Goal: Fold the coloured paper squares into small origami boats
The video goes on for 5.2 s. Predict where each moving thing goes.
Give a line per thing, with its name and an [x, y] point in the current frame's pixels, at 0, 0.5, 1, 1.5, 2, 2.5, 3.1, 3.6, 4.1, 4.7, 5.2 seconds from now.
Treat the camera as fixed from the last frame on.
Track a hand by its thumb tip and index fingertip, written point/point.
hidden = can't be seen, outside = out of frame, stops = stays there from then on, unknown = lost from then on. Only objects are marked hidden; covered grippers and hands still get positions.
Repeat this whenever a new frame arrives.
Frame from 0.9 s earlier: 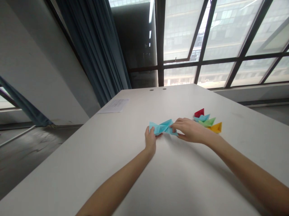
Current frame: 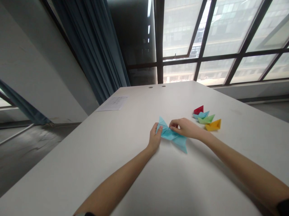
light blue origami paper: [171, 134] [171, 132] [171, 133] [174, 126] [178, 129] [179, 126] [172, 136] [178, 135] [178, 135] [179, 139] [179, 139]
yellow origami paper: [213, 125] [213, 125] [213, 125] [213, 125] [213, 125] [213, 125] [213, 125] [217, 126] [213, 124] [200, 116] [183, 123]
left hand: [163, 126]/[163, 127] [163, 125]/[160, 125] [165, 128]/[162, 127] [157, 125]/[156, 126] [164, 125]/[160, 129] [161, 128]/[159, 131] [151, 137]/[149, 134] [167, 151]/[172, 138] [171, 153]/[173, 139] [178, 138]/[174, 124] [177, 131]/[174, 123]
right hand: [172, 128]/[170, 129] [174, 125]/[171, 126] [172, 127]/[172, 129] [180, 113]/[179, 115] [178, 113]/[177, 115] [183, 113]/[185, 114] [186, 120]/[188, 119] [214, 124]/[215, 123] unknown

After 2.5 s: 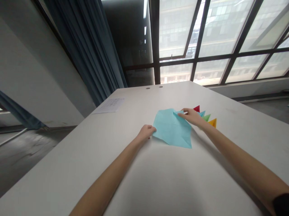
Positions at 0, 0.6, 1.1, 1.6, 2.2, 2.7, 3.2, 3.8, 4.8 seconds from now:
light blue origami paper: [173, 128] [166, 138] [171, 138] [171, 137] [170, 143] stops
yellow origami paper: [213, 123] [213, 123] [210, 127] [204, 126] [186, 121] [169, 129] [169, 129] [168, 130] [173, 133]
left hand: [156, 130]/[155, 133] [146, 140]/[144, 136] [162, 154]/[168, 140] [166, 156]/[169, 140] [173, 140]/[169, 126] [171, 134]/[168, 126] [169, 133]/[169, 127] [161, 123]/[166, 125] [167, 127]/[167, 129]
right hand: [178, 114]/[180, 115] [182, 121]/[183, 120] [209, 125]/[210, 123] unknown

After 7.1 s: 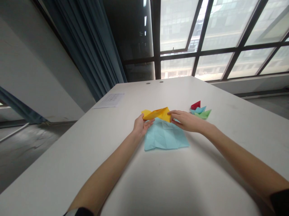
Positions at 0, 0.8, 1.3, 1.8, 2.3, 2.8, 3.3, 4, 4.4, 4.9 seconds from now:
yellow origami paper: [158, 115] [169, 126] [167, 121] [165, 116] [162, 116] [164, 120] [169, 119] [171, 117] [169, 122] [164, 120]
left hand: [145, 115]/[148, 113] [162, 114]/[165, 117] [161, 118]/[163, 119] [155, 117]/[157, 116] [156, 117]/[154, 115] [154, 116]/[153, 115] [159, 119]/[155, 115] [155, 118]/[155, 118] [143, 114]/[144, 114] [151, 115]/[141, 108]
right hand: [173, 121]/[172, 123] [170, 122]/[168, 121] [172, 116]/[171, 117] [176, 113]/[174, 109] [172, 116]/[172, 117] [174, 119]/[174, 118] [174, 112]/[171, 112] [177, 110]/[174, 109] [180, 112]/[176, 111] [176, 116]/[172, 116]

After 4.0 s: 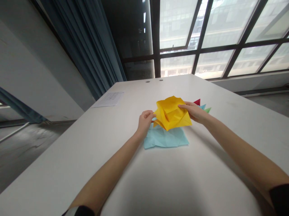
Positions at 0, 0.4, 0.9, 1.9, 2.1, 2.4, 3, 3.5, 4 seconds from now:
yellow origami paper: [172, 113] [169, 119] [165, 117] [167, 126] [167, 126] [166, 127] [163, 128] [161, 128] [161, 128]
light green origami paper: [207, 110] [207, 110] [207, 110] [207, 110] [207, 110] [207, 110] [198, 114] [193, 113] [170, 120]
left hand: [155, 115]/[155, 115] [143, 111]/[144, 111] [151, 112]/[141, 106] [159, 125]/[161, 119] [168, 133]/[166, 125] [172, 139]/[166, 128] unknown
right hand: [178, 106]/[174, 106] [180, 109]/[176, 108] [176, 113]/[173, 113] [176, 126]/[173, 115] [177, 127]/[174, 120] [178, 130]/[174, 121] [202, 112]/[200, 108] [197, 112]/[197, 114] [172, 125]/[178, 123]

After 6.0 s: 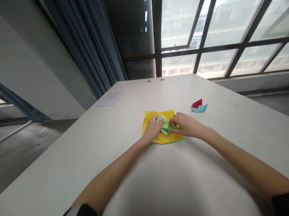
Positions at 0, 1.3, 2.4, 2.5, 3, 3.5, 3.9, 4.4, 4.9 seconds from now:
light green origami paper: [164, 125] [158, 115] [174, 127] [173, 125] [166, 115] [168, 120] [168, 120] [172, 118] [164, 128]
left hand: [163, 119]/[160, 122] [147, 110]/[145, 113] [170, 119]/[161, 114] [168, 117]/[161, 114] [157, 113]/[157, 113] [153, 111]/[148, 112] [162, 117]/[158, 121] [149, 122]/[146, 125] [148, 139]/[144, 137]
right hand: [170, 131]/[171, 128] [174, 123]/[176, 123] [171, 116]/[172, 121] [172, 115]/[173, 120] [177, 107]/[177, 112] [178, 110]/[177, 109] [172, 116]/[176, 107] [183, 105]/[183, 106] [172, 112]/[172, 112]

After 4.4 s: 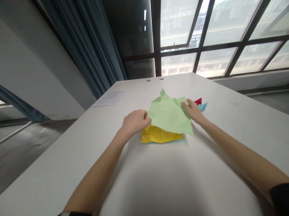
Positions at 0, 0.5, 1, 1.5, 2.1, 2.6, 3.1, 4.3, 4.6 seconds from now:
light green origami paper: [169, 115] [162, 124] stops
light blue origami paper: [203, 107] [203, 107] [203, 107] [203, 107] [195, 108] [197, 109] [192, 109] [173, 113] [173, 114]
left hand: [147, 120]/[145, 123] [147, 136]/[143, 135] [162, 142]/[162, 125] [162, 142]/[162, 124] [160, 141]/[160, 124] unknown
right hand: [182, 103]/[181, 104] [171, 110]/[171, 110] [170, 114]/[169, 108] [175, 133]/[170, 116] [196, 106]/[194, 104] [200, 108]/[200, 106] [195, 109]/[197, 109] [171, 115]/[171, 119] [171, 114]/[172, 118]

